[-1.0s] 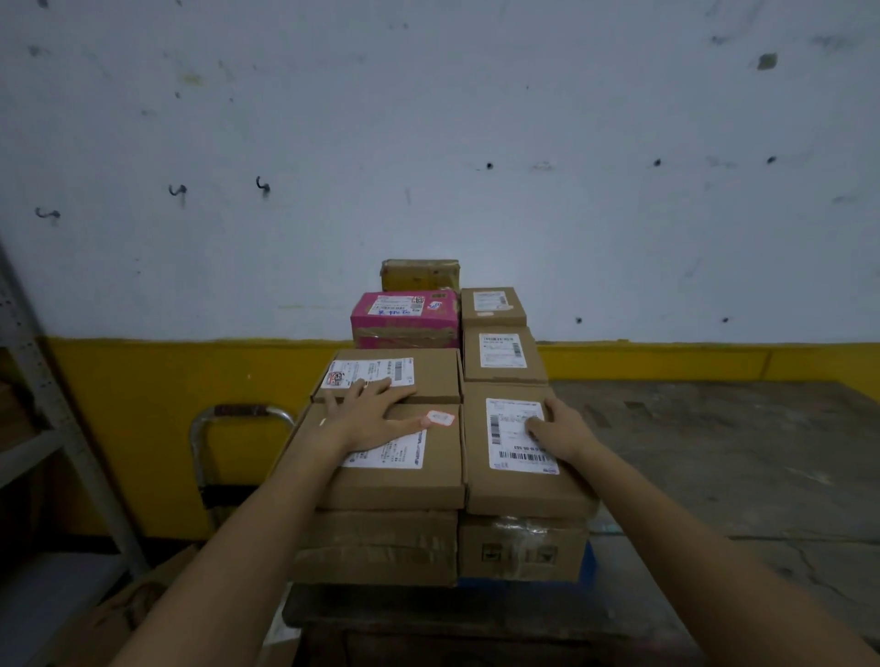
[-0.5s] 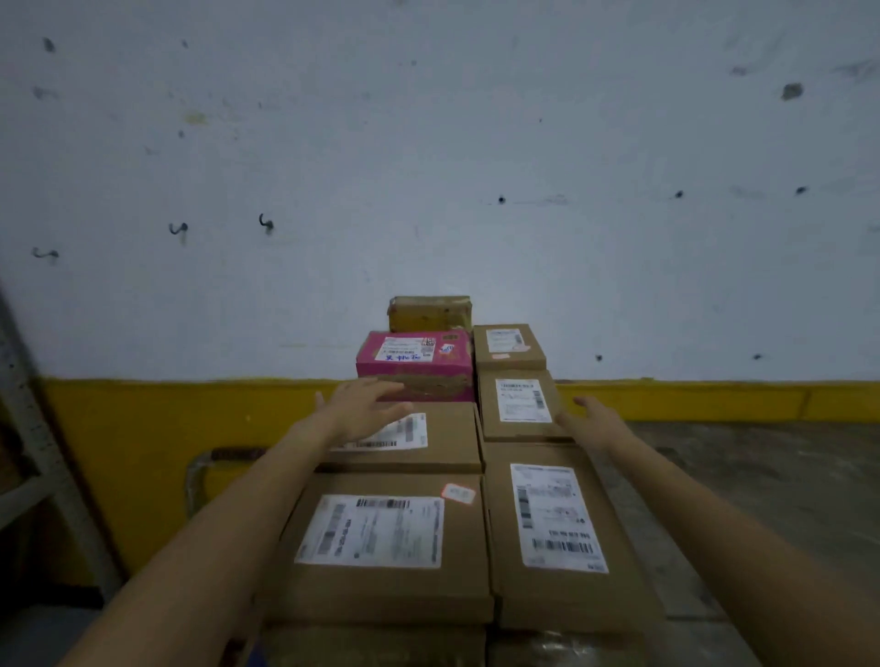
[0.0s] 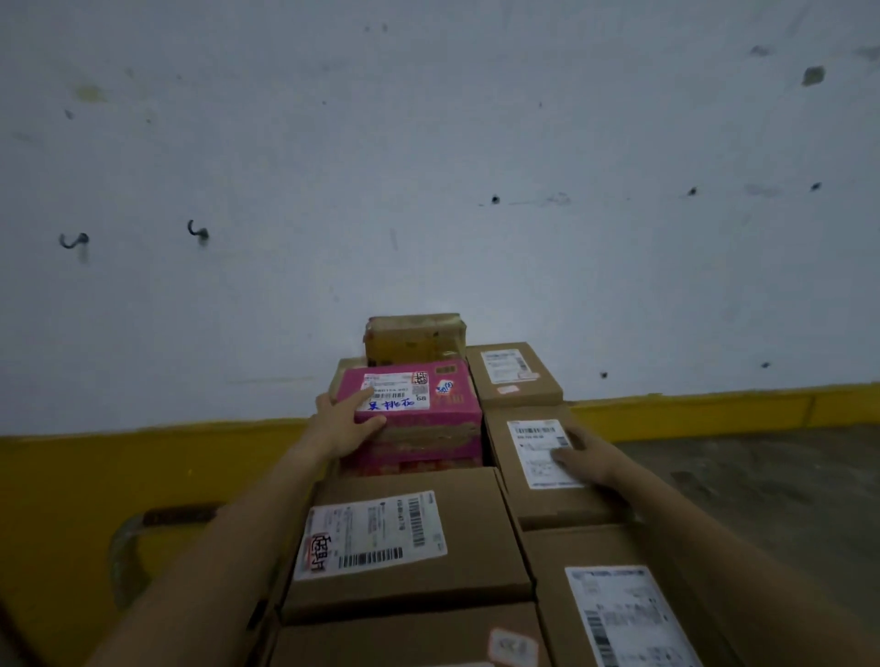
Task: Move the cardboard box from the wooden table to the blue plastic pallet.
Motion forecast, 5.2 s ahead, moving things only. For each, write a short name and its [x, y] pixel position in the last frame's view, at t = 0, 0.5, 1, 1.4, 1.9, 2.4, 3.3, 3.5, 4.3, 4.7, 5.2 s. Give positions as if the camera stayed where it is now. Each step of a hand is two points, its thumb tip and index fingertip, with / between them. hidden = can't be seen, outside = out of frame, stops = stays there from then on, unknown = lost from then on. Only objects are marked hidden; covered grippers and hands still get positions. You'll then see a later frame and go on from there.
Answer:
left hand: [384, 412]/[366, 385] [389, 411]/[371, 388] [405, 406]/[375, 384] [406, 405]/[378, 384] [330, 402]/[309, 401] [341, 370]/[348, 382] [406, 323]/[394, 304] [433, 345]/[425, 319] [411, 380]/[401, 348] [399, 416]/[400, 387] [442, 440]/[437, 394]
right hand: [549, 451]/[556, 429] [548, 439]/[557, 420] [514, 407]/[524, 380] [513, 406]/[524, 386] [437, 397]/[446, 370] [430, 410]/[438, 383] [428, 410]/[437, 383] [429, 411]/[437, 385] [431, 414]/[442, 384] [441, 423]/[440, 391] [461, 480]/[470, 433]

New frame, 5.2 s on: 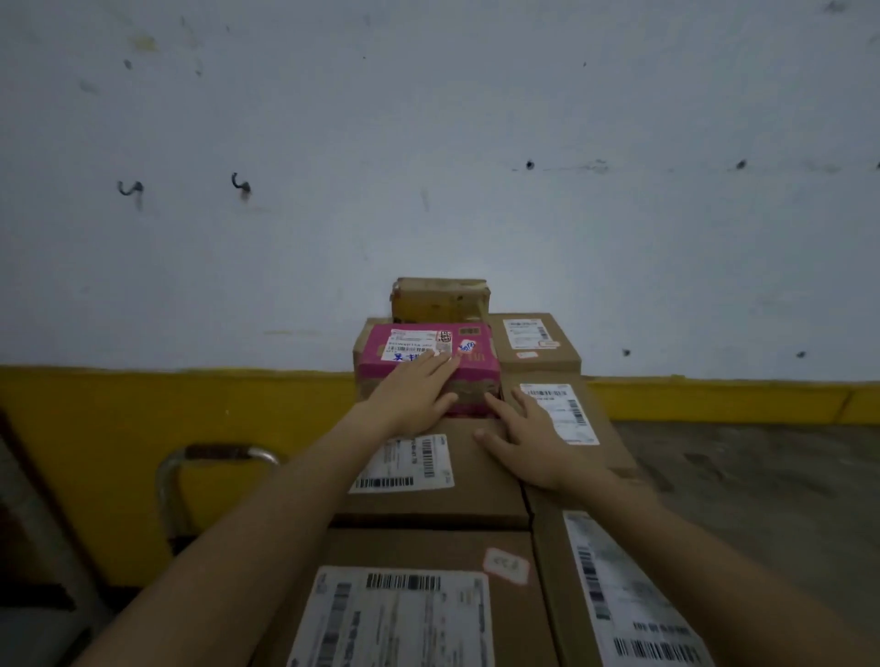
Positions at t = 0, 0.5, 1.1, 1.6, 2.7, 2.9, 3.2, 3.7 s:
left hand: [457, 392]/[456, 351] [425, 455]/[416, 420] [470, 440]/[448, 413] [470, 446]/[447, 411] [494, 530]/[476, 470] [494, 527]/[475, 468] [424, 470]/[400, 431] [402, 469]/[372, 432]
right hand: [473, 429]/[484, 389] outside/[409, 576] outside/[386, 656] outside/[389, 651] [601, 525]/[616, 487] [602, 528]/[615, 488] [600, 494]/[620, 453] [624, 504]/[631, 459]

